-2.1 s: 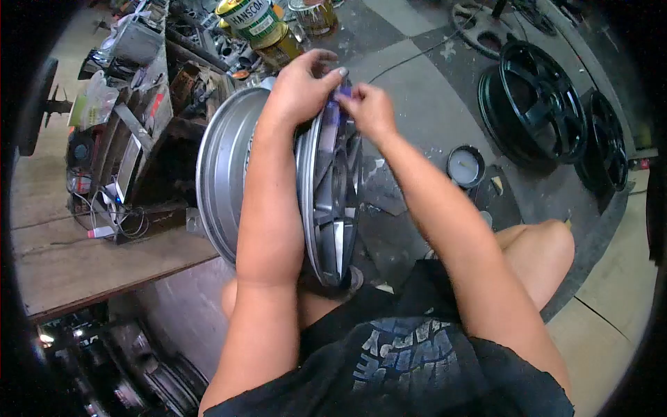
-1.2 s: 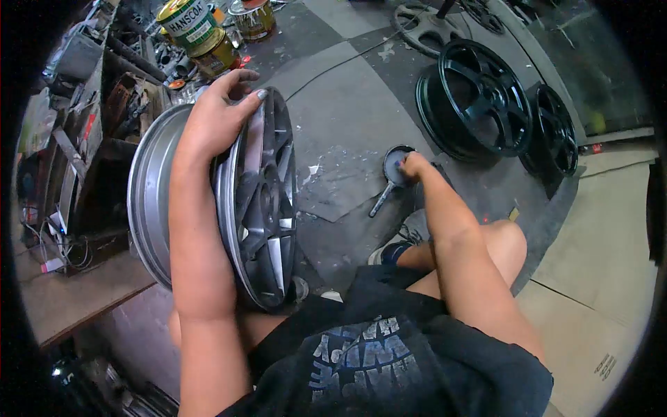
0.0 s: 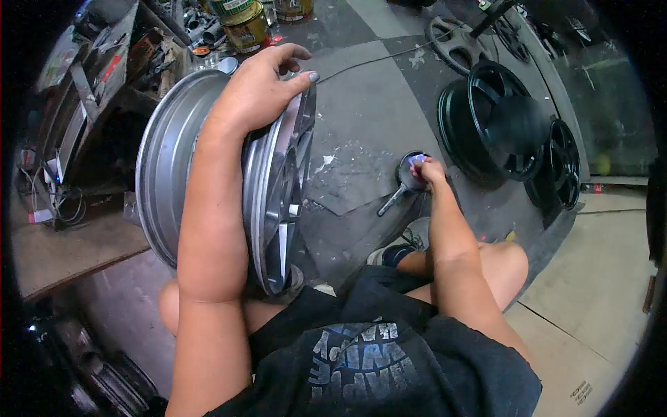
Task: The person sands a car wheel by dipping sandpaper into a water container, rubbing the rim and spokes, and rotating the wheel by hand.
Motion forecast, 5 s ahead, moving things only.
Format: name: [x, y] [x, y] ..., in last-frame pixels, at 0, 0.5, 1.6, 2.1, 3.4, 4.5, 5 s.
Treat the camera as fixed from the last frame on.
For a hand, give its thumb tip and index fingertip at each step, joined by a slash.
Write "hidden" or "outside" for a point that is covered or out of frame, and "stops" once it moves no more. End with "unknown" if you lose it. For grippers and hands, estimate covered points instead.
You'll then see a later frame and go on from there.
silver alloy wheel: [238, 179] [241, 172] [240, 177] [241, 177] [208, 174] [225, 167] [237, 165]
purple sandpaper: [416, 161] [415, 167] hidden [282, 148] hidden [308, 117] [318, 79]
left hand: [309, 76]/[303, 56] [306, 64]/[301, 45] [306, 64]/[301, 46] [307, 67]/[300, 51] [319, 71]/[310, 54] [311, 63]/[303, 49] [316, 61]/[307, 45]
right hand: [417, 160]/[418, 158] [412, 165]/[410, 168] [309, 145]/[306, 134] [315, 181]/[315, 174] [275, 128]/[284, 104] [295, 121]/[301, 110] [305, 89]/[310, 87]

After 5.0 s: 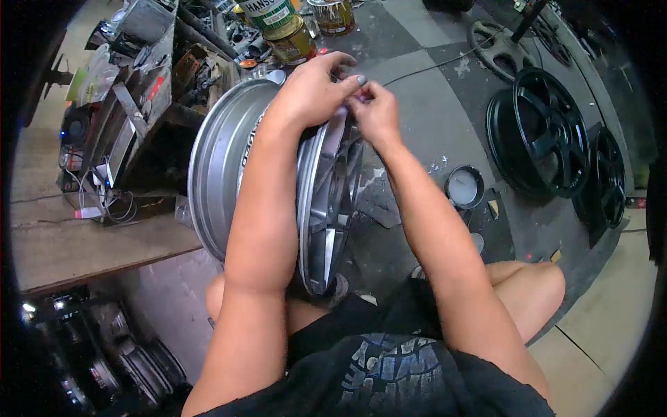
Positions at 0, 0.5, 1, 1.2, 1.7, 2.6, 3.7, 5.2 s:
silver alloy wheel: [283, 181] [279, 186] [278, 186] [278, 188] [278, 187] [290, 184] [272, 191] [281, 192]
purple sandpaper: [361, 97] [356, 104] [343, 144] [359, 94] [350, 121] [342, 134] [342, 144] [341, 150]
left hand: [355, 82]/[346, 64] [356, 78]/[344, 60] [352, 79]/[342, 60] [354, 78]/[345, 58] [349, 70]/[340, 52] [347, 59]/[344, 51] [350, 59]/[344, 46] [347, 72]/[343, 57]
right hand: [348, 107]/[353, 105] [344, 110]/[348, 107] [337, 140]/[343, 134] [347, 106]/[353, 101] [338, 123]/[346, 121] [338, 134]/[345, 131] [336, 137]/[344, 134] [337, 145]/[350, 145]

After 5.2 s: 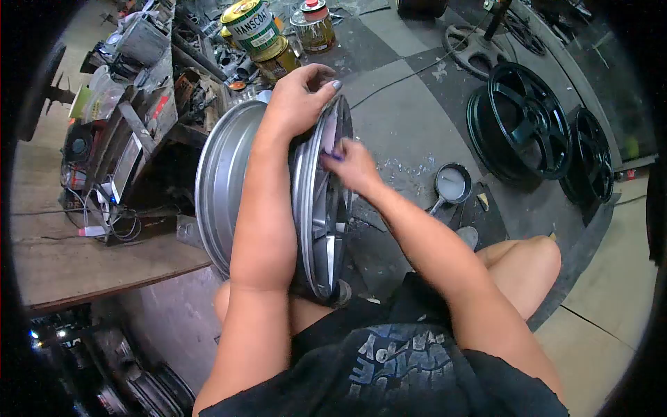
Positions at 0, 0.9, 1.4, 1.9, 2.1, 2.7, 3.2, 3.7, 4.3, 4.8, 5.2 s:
purple sandpaper: [333, 156] [451, 174] [347, 120] [342, 113] [338, 144] [340, 121] [339, 109] [338, 140] [340, 107] [334, 148] [327, 153]
right hand: [330, 152]/[342, 152] [447, 177]/[448, 178] [343, 121]/[346, 119] [331, 122]/[340, 122] [328, 143]/[340, 145] [334, 124]/[339, 119] [335, 122]/[342, 119] [331, 137]/[342, 136] [333, 119]/[341, 117] [330, 145]/[335, 141] [332, 146]/[334, 143]

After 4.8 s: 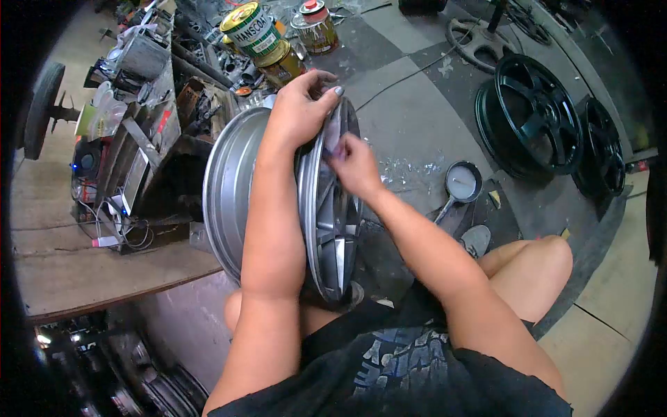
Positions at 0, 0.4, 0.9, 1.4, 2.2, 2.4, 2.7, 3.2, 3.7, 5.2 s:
silver alloy wheel: [290, 198] [288, 199] [284, 203] [287, 204] [303, 216] [303, 217] [303, 222] [317, 218] [347, 177] [320, 207]
purple sandpaper: [339, 153] [332, 159] [341, 127] [356, 109] [373, 219] [367, 224] [362, 221] [357, 203] [400, 148] [397, 203]
left hand: [336, 92]/[331, 81] [338, 89]/[331, 77] [338, 88]/[331, 77] [339, 96]/[332, 84] [337, 145]/[320, 136] [326, 198]/[305, 178] [325, 216]/[307, 199] [325, 239]/[310, 224] [315, 244]/[302, 238] [304, 230]/[309, 234]
right hand: [334, 150]/[339, 145] [336, 151]/[338, 147] [340, 136]/[343, 131] [349, 112]/[364, 112] [374, 212]/[370, 217] [368, 218]/[362, 222] [360, 214]/[350, 218] [356, 197]/[349, 199] [402, 141]/[400, 142] [395, 192]/[400, 195]

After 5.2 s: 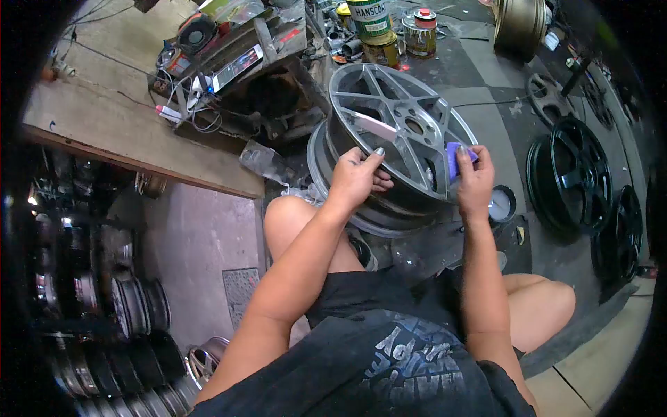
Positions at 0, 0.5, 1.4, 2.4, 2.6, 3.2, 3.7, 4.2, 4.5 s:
silver alloy wheel: [400, 138] [400, 152] [406, 159] [408, 163] [402, 165] [396, 177] [404, 188] [411, 188] [416, 188]
purple sandpaper: [457, 158] [498, 185] [466, 174] [467, 188] [466, 176] [465, 153] [510, 178] [501, 172] [502, 160]
left hand: [380, 150]/[379, 159] [382, 186]/[391, 194] [413, 246]/[417, 242] [356, 182]/[363, 171] [354, 190]/[360, 179] [371, 215]/[371, 202] [401, 229]/[392, 221] [439, 216]/[455, 203] [451, 246]/[464, 234]
right hand: [459, 148]/[460, 154] [497, 175]/[494, 179] [465, 164]/[464, 171] [467, 178]/[469, 186] [466, 168]/[469, 176] [464, 148]/[468, 152] [505, 179]/[509, 178] [506, 178]/[505, 171] [507, 167]/[505, 160]

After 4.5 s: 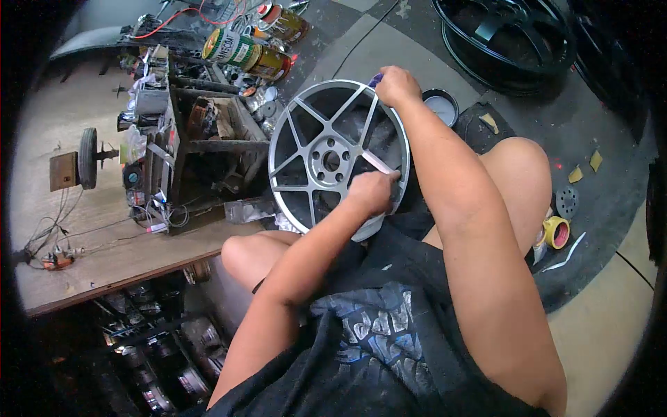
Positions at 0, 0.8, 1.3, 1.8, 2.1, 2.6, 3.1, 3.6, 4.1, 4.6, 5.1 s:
purple sandpaper: [375, 80] [399, 76] [433, 106] [430, 104] [429, 104] [369, 153] [365, 159] [362, 162] [336, 164] [321, 142] [333, 128]
left hand: [381, 196]/[394, 175] [378, 193]/[392, 171] [365, 179]/[373, 157] [363, 177]/[368, 155] [350, 188]/[362, 163] [273, 157]/[275, 136] [250, 188]/[249, 174] [261, 185]/[262, 166] [301, 178]/[305, 160] [309, 149]/[309, 143] [323, 130]/[328, 120]
right hand: [384, 83]/[381, 76] [408, 80]/[407, 72] [436, 107]/[434, 101] [435, 118]/[434, 114] [428, 101]/[434, 99] [368, 153]/[373, 151] [360, 164]/[368, 159] [362, 170]/[365, 160] [335, 161]/[335, 160] [326, 143]/[332, 137] [340, 139]/[340, 127]

